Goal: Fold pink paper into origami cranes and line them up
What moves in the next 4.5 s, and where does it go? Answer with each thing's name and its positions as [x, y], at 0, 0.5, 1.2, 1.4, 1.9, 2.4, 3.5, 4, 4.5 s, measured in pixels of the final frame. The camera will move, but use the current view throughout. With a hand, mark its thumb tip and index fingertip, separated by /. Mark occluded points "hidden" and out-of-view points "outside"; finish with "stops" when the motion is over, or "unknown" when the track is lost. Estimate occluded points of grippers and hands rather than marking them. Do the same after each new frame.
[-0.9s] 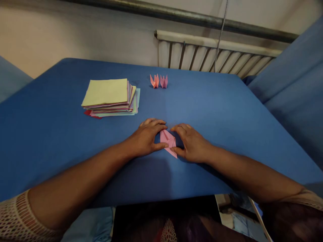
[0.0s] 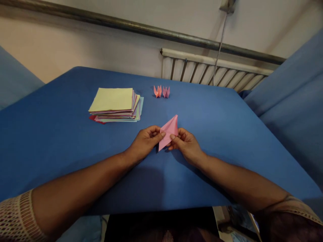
folded pink origami paper: [169, 132] [167, 143] [167, 134] [168, 131] [166, 127] [167, 127] [166, 127] [168, 130] [172, 132]
left hand: [168, 134]/[164, 135] [166, 138]/[163, 144] [165, 133]/[161, 125] [164, 130]/[157, 117] [164, 130]/[164, 122] [164, 131]/[163, 123] [165, 132]/[162, 122] [167, 136]/[166, 124] [174, 146]/[174, 131]
right hand: [168, 136]/[171, 136] [171, 140]/[169, 139] [174, 133]/[175, 137] [177, 128]/[180, 134] [174, 131]/[172, 130] [173, 134]/[172, 130] [174, 134]/[173, 131] [173, 137]/[173, 131] [171, 134]/[173, 132]

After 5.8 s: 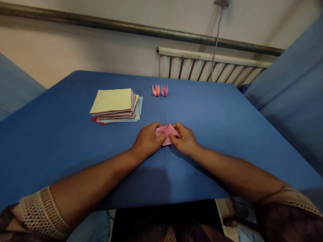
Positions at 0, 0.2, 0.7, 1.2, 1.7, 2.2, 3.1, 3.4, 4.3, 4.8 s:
left hand: [164, 134]/[164, 130] [162, 133]/[162, 131] [162, 132]/[162, 131] [166, 134]/[166, 131] [161, 133]/[160, 132] [160, 132]/[161, 132] [156, 134]/[161, 133] [162, 134]/[162, 134] [168, 130]/[163, 122] [170, 134]/[167, 127]
right hand: [170, 135]/[170, 132] [170, 134]/[169, 129] [171, 135]/[166, 129] [169, 134]/[165, 131] [172, 135]/[164, 130] [172, 135]/[165, 131] [174, 137]/[166, 131] [170, 137]/[166, 135] [172, 128]/[175, 129] [167, 132]/[174, 134]

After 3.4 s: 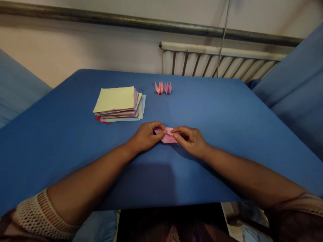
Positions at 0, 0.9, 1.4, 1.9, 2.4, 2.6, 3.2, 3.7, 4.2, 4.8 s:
folded pink origami paper: [168, 135] [174, 130] [170, 133] [173, 129] [171, 134] [172, 134] [172, 134] [172, 134] [168, 137] [172, 139]
left hand: [166, 133]/[166, 133] [173, 129]/[166, 120] [175, 133]/[171, 125] [173, 130]/[169, 128] [170, 130]/[169, 129] [170, 130]/[168, 130] [174, 130]/[168, 127] [174, 132]/[168, 132] [171, 139]/[168, 133] [173, 141]/[176, 138]
right hand: [175, 136]/[171, 134] [176, 128]/[180, 128] [172, 131]/[178, 133] [173, 127]/[176, 129] [172, 131]/[174, 134] [170, 132]/[173, 133] [172, 131]/[175, 131] [173, 127]/[176, 130] [174, 132]/[179, 133] [189, 138]/[183, 133]

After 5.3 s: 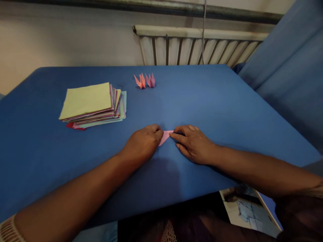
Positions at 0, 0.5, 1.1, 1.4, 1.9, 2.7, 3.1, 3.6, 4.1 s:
left hand: [161, 137]/[160, 139] [163, 136]/[160, 137] [163, 137]/[161, 140] [163, 137]/[160, 141] [166, 139]/[164, 135] [163, 135]/[160, 140] [163, 136]/[161, 139] [165, 136]/[162, 137] [165, 135]/[166, 134]
right hand: [178, 145]/[169, 135] [177, 144]/[168, 134] [179, 143]/[174, 134] [175, 145]/[169, 131] [179, 144]/[173, 135] [177, 146]/[170, 136] [178, 145]/[173, 133] [168, 151]/[169, 131] [173, 148]/[172, 129]

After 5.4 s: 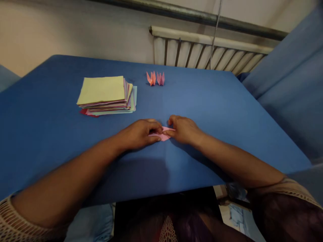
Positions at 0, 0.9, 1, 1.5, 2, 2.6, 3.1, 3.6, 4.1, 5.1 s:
folded pink origami paper: [163, 134] [161, 131] [162, 128] [165, 131] [162, 127] [155, 125] [159, 127] [162, 126] [163, 126] [168, 128]
left hand: [162, 137]/[164, 136] [159, 130]/[158, 127] [161, 132]/[157, 131] [165, 128]/[161, 128] [155, 125]/[158, 125] [176, 151]/[169, 126] [169, 165]/[157, 131] [171, 162]/[163, 130] [169, 160]/[163, 130] [163, 128]/[163, 131]
right hand: [166, 131]/[170, 127] [164, 133]/[168, 133] [165, 130]/[170, 132] [164, 127]/[170, 132] [171, 125]/[171, 122] [162, 151]/[160, 130] [161, 151]/[161, 131] [163, 151]/[165, 129] [185, 140]/[184, 127] [182, 134]/[175, 127]

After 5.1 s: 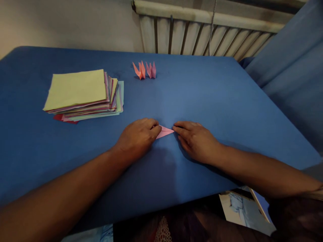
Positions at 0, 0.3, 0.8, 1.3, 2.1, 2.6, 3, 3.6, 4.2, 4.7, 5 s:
folded pink origami paper: [163, 131] [163, 131] [163, 132] [165, 131] [165, 131] [162, 132] [162, 131] [161, 131] [159, 132] [156, 135] [153, 133]
left hand: [157, 132]/[158, 133] [158, 132]/[158, 132] [157, 132]/[157, 133] [158, 134]/[161, 133] [158, 135]/[163, 131] [156, 133]/[159, 132] [155, 133]/[156, 135] [155, 136]/[158, 134] [154, 138]/[159, 132] [153, 140]/[158, 133] [148, 142]/[153, 134]
right hand: [180, 137]/[171, 129] [178, 137]/[169, 128] [180, 142]/[169, 131] [182, 140]/[176, 128] [176, 143]/[170, 131] [178, 141]/[172, 130] [178, 140]/[172, 128] [168, 144]/[166, 125] [163, 149]/[163, 126] [155, 153]/[156, 127] [157, 156]/[156, 130]

